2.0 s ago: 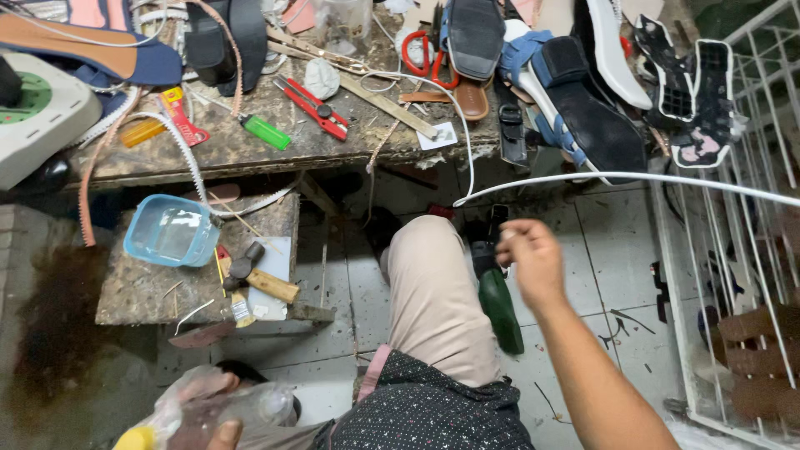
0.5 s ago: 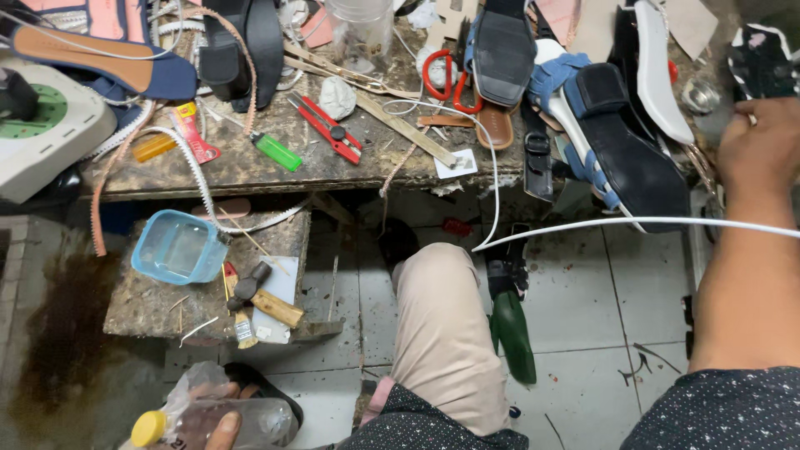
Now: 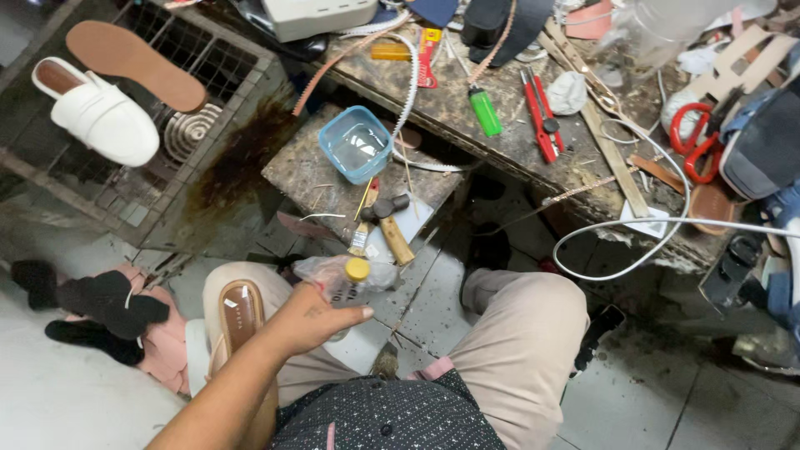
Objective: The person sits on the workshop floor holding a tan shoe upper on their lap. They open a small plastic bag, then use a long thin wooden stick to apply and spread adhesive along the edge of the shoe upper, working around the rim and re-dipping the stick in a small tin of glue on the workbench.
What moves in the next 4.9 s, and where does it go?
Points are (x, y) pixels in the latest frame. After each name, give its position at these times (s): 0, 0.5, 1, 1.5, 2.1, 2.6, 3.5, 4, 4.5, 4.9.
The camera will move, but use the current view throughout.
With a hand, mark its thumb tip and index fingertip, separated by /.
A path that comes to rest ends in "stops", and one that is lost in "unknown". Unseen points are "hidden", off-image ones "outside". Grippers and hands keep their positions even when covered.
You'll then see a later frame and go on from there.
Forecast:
clear plastic bottle: (354, 283) (410, 286) (413, 235) (328, 304) (392, 384) (384, 339) (419, 272) (481, 236) (482, 230) (481, 224)
yellow bottle cap with small plastic bag: (356, 269) (432, 288) (435, 218) (320, 279) (372, 369) (366, 323) (328, 271) (318, 286) (322, 293) (321, 294)
small round white glue tin: hidden hidden (455, 296) (391, 238) stops
left hand: (367, 313)/(365, 270) (412, 319)/(422, 268) (419, 270)/(429, 240) (340, 316)/(339, 278) (378, 429)/(387, 332) (372, 318)/(355, 325) (327, 281)/(327, 250) (308, 293)/(322, 279) stops

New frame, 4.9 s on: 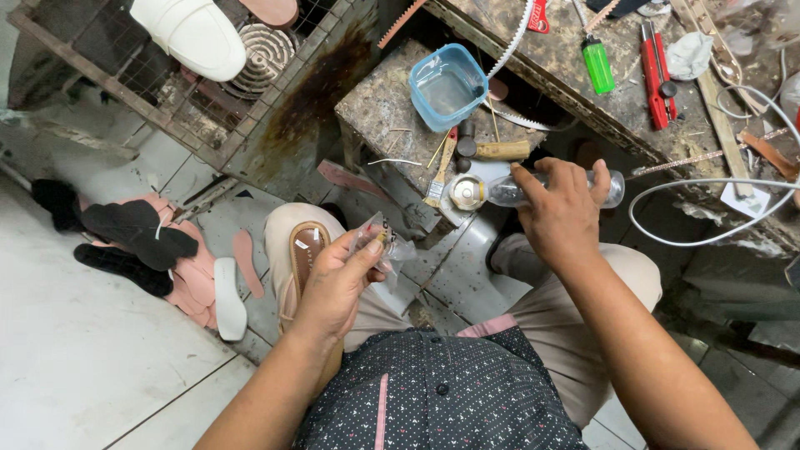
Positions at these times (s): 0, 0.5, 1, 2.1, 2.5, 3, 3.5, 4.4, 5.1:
clear plastic bottle: (550, 190) (550, 187) (549, 184) (464, 259) (459, 267) (477, 339) (636, 18) (585, 6) (585, 6)
yellow bottle cap with small plastic bag: (384, 243) (382, 242) (383, 241) (406, 218) (430, 247) (459, 332) outside outside outside
long thin wooden stick: (495, 124) (495, 124) (495, 124) (495, 124) (495, 124) (495, 124) (495, 124) (495, 124) (518, 113)
left hand: (374, 246)/(384, 233) (375, 246)/(387, 234) (374, 245)/(386, 234) (404, 227)/(408, 204) (432, 265)/(435, 238) (452, 357)/(471, 329) (330, 276)/(302, 210) (308, 279)/(297, 254) (316, 276)/(301, 252)
right hand: (527, 209)/(516, 170) (530, 203)/(513, 168) (529, 203)/(511, 167) (448, 293)/(457, 236) (442, 297)/(464, 235) (509, 373)/(444, 327) (596, 14)/outside (556, 77)/(570, 75) (518, 133)/(524, 126)

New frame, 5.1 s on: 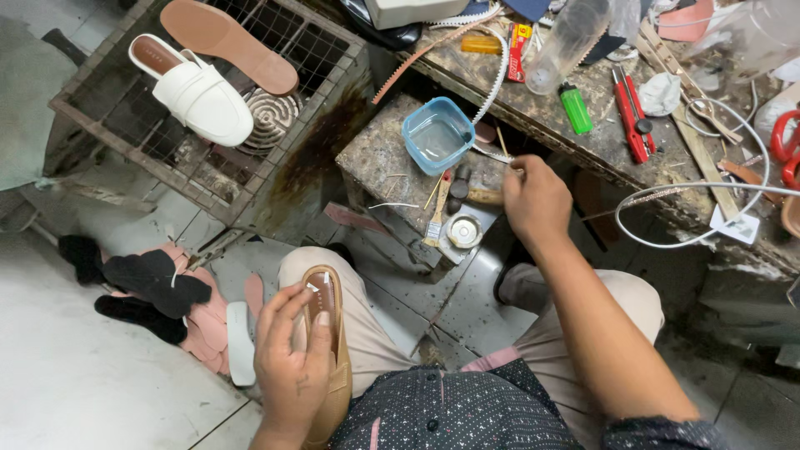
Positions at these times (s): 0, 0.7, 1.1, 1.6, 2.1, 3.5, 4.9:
long thin wooden stick: (506, 153) (412, 297) (401, 295) (527, 275) (526, 231) (558, 315) (547, 317)
tan loafer mule shoe: (328, 360) (328, 360) (328, 360) (319, 363) (313, 358) (361, 407) (374, 406)
left hand: (321, 318)/(306, 296) (371, 261)/(387, 252) (376, 270)/(391, 259) (360, 304)/(316, 256) (317, 287)/(313, 260) (408, 292)/(425, 270) (423, 293)/(441, 299)
right hand: (509, 169)/(515, 162) (477, 346)/(486, 357) (472, 353)/(453, 309) (503, 261)/(501, 251) (505, 226)/(500, 220) (525, 316)/(522, 300) (466, 325)/(465, 309)

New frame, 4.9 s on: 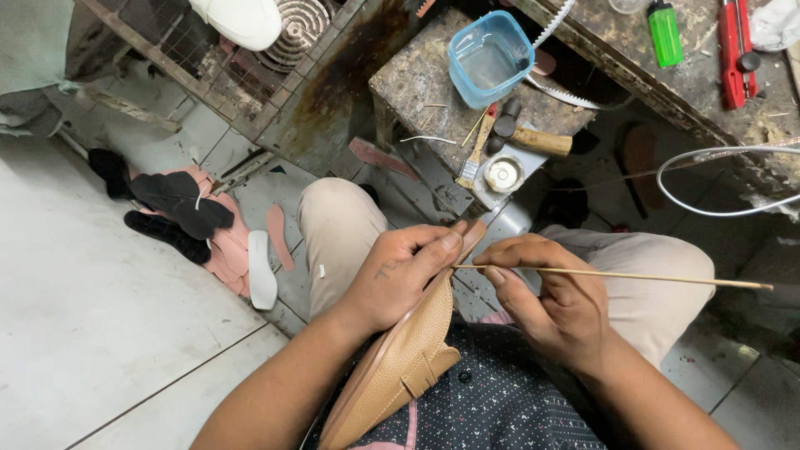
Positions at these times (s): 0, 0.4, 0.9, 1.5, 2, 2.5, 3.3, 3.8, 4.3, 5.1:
long thin wooden stick: (600, 274) (619, 238) (599, 182) (615, 186) (591, 267) (576, 276) (578, 263) (595, 258) (581, 199) (604, 247)
tan loafer mule shoe: (402, 344) (368, 316) (367, 327) (373, 334) (382, 348) (384, 347) (382, 348) (379, 344) (359, 343) (368, 355)
left hand: (454, 238)/(470, 247) (406, 211)/(448, 225) (392, 228)/(430, 212) (415, 232)/(442, 222) (431, 237)/(457, 238) (435, 238)/(456, 231) (430, 237)/(456, 248) (428, 240)/(452, 241) (401, 231)/(434, 231) (426, 235)/(452, 251)
right hand: (498, 276)/(499, 258) (546, 212)/(546, 199) (550, 179)/(549, 175) (549, 190)/(539, 190) (497, 274)/(493, 260) (474, 276)/(476, 261) (481, 266)/(482, 257) (496, 252)/(500, 243) (535, 182)/(536, 175) (522, 263)/(508, 252)

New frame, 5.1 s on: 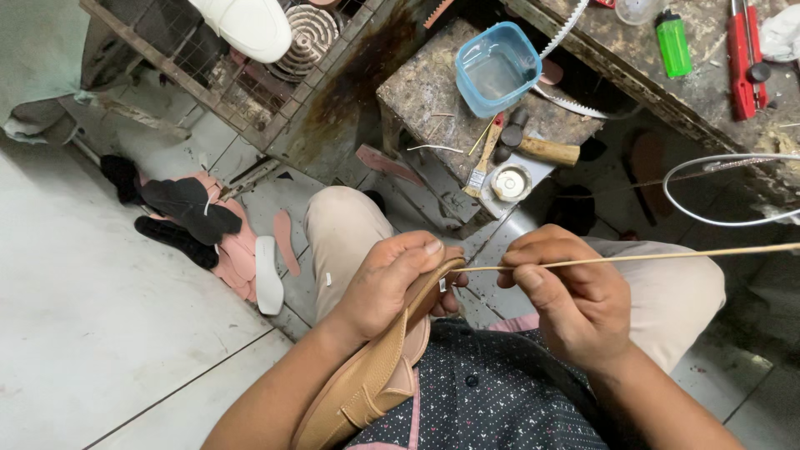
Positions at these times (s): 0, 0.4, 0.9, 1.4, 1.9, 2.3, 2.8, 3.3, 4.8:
long thin wooden stick: (612, 259) (591, 292) (596, 315) (588, 196) (625, 196) (612, 292) (565, 305) (639, 295) (594, 294)
tan loafer mule shoe: (375, 365) (377, 371) (369, 333) (373, 295) (407, 312) (422, 318) (425, 318) (418, 321) (417, 325)
left hand: (433, 245)/(458, 261) (440, 248)/(456, 264) (385, 198)/(402, 205) (331, 176)/(367, 162) (408, 188)/(431, 193) (439, 196)/(455, 211) (443, 195)/(455, 210) (440, 204)/(447, 196) (429, 213)/(447, 223)
right hand: (529, 273)/(515, 262) (495, 286)/(490, 272) (513, 264)/(515, 252) (547, 187)/(547, 178) (564, 188)/(555, 180) (531, 257)/(525, 229) (499, 253)/(502, 232) (527, 239)/(528, 222) (506, 260)/(504, 239)

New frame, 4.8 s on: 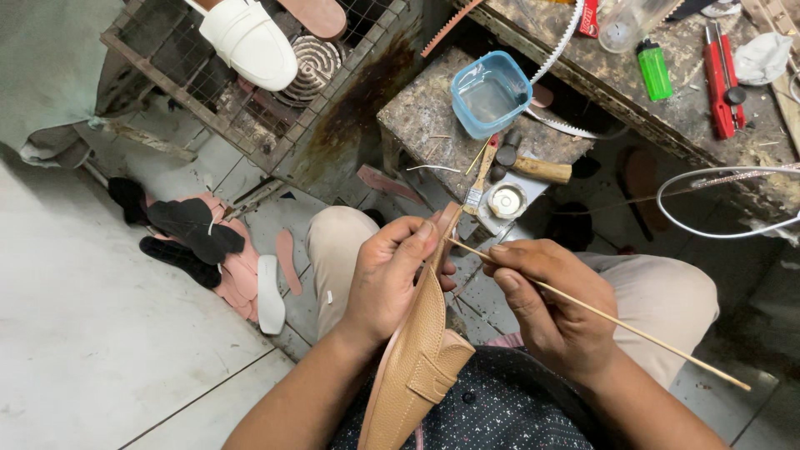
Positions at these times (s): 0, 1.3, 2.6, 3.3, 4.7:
long thin wooden stick: (588, 306) (574, 224) (577, 287) (626, 239) (499, 246)
tan loafer mule shoe: (418, 340) (404, 342) (413, 354) (417, 359) (449, 323)
left hand: (428, 230)/(445, 239) (411, 239)/(440, 223) (437, 250)/(450, 261) (454, 258)/(471, 263) (464, 210)/(508, 225)
right hand: (503, 274)/(500, 254) (535, 211)/(534, 201) (484, 268)/(493, 256) (530, 239)/(526, 235) (508, 262)/(501, 217)

